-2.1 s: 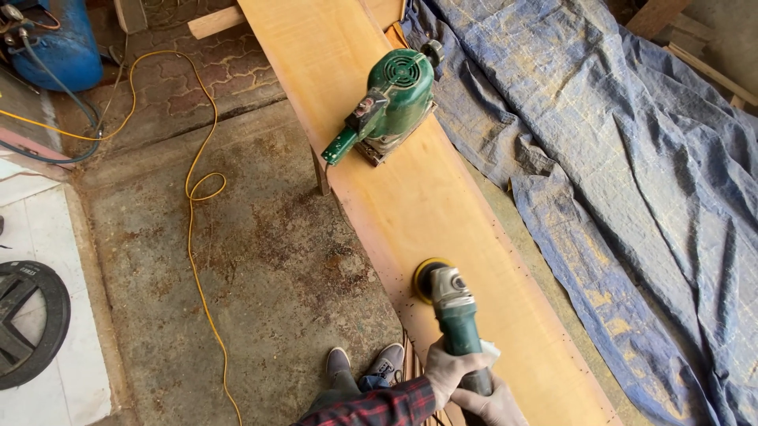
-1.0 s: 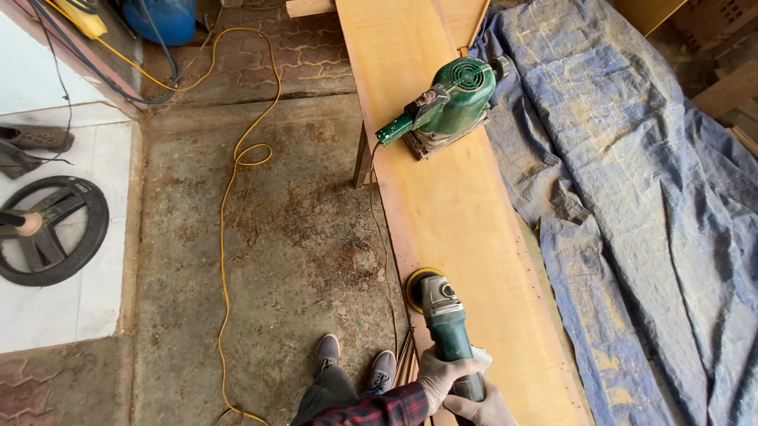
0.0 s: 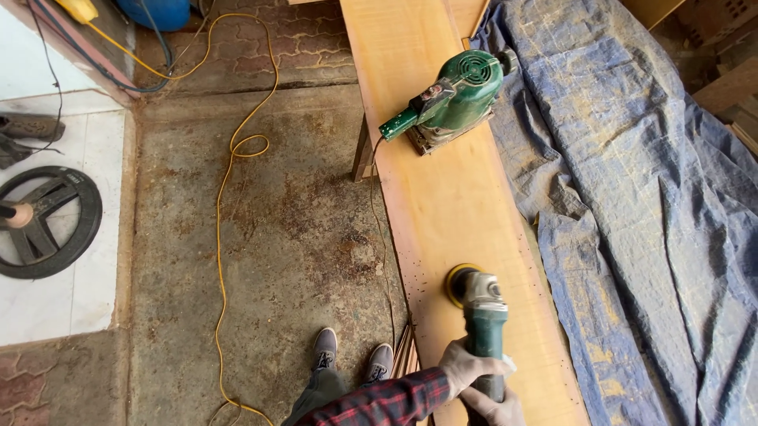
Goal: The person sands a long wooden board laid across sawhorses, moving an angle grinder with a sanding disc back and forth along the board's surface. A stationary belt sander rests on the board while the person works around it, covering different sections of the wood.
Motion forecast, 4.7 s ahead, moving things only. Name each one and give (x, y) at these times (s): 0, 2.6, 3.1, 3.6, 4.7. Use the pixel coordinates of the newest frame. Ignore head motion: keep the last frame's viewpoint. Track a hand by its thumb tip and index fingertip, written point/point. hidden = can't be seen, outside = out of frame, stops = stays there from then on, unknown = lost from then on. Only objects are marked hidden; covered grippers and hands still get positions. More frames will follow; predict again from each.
green angle grinder with yellow sanding disc: (483, 328) (475, 363) (521, 357) (465, 336) (492, 314)
left hand: (508, 369)/(501, 357) (501, 412)/(502, 399) (536, 398)/(527, 384) (488, 371)/(487, 363) (514, 345)/(509, 337)

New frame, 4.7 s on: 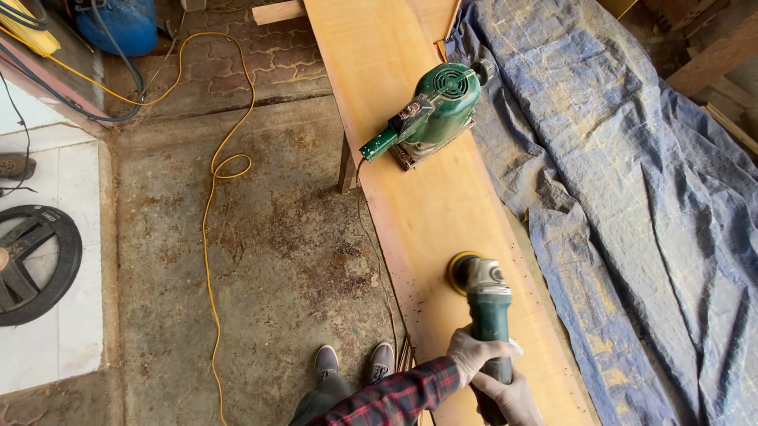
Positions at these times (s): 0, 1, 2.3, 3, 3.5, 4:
green angle grinder with yellow sanding disc: (489, 315) (452, 270) (451, 236) (488, 226) (449, 234) (515, 220)
left hand: (514, 347)/(508, 338) (478, 290)/(475, 283) (473, 250)/(472, 247) (505, 246)/(498, 242) (471, 247)/(471, 243) (538, 239)/(526, 236)
right hand: (472, 376)/(481, 376) (450, 325)/(457, 314) (448, 287)/(456, 286) (474, 273)/(478, 281) (448, 289)/(454, 285) (504, 261)/(503, 268)

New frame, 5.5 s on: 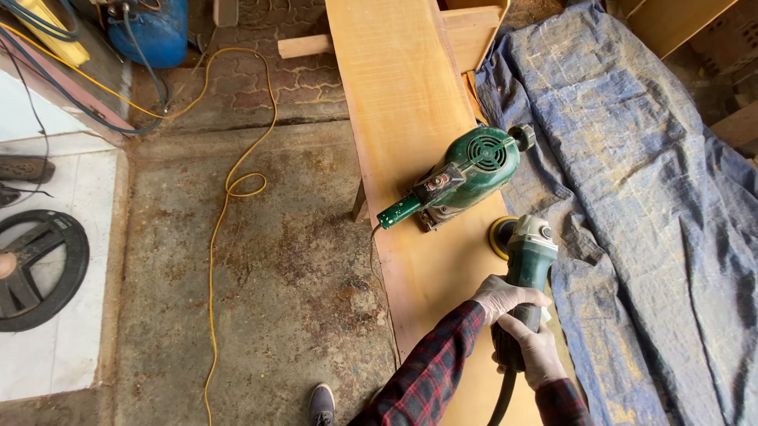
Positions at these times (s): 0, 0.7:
green angle grinder with yellow sanding disc: (526, 277) (433, 305)
left hand: (543, 299)/(535, 296) (453, 330)/(454, 324)
right hand: (503, 318)/(504, 321) (421, 361)/(433, 359)

